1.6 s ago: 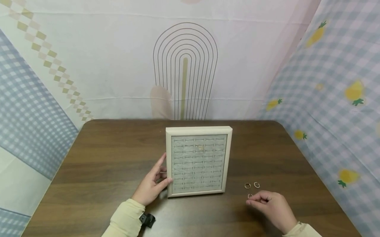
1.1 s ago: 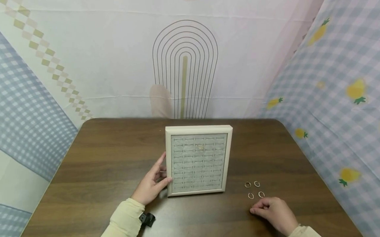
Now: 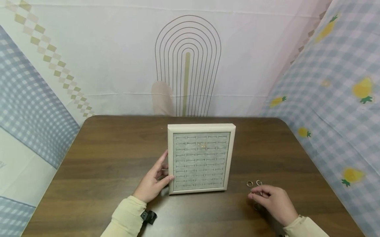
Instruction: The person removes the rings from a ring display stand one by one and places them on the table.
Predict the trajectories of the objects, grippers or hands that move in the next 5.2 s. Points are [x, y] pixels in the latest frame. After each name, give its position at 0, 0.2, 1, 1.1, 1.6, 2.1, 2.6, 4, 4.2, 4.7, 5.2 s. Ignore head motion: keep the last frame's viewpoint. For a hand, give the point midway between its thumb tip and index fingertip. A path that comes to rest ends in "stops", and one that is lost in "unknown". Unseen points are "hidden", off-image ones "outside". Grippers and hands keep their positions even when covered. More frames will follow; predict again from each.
shiny pale gold ring: [202, 145] [202, 145] [202, 145] [202, 145] [201, 146] [201, 147] [204, 149] [255, 189] [259, 195] [265, 202] [267, 206]
right hand: [250, 194] [244, 184] [212, 149] [210, 149] [204, 149] [204, 149] [205, 154] [256, 194] [260, 199] [264, 205] [266, 210]

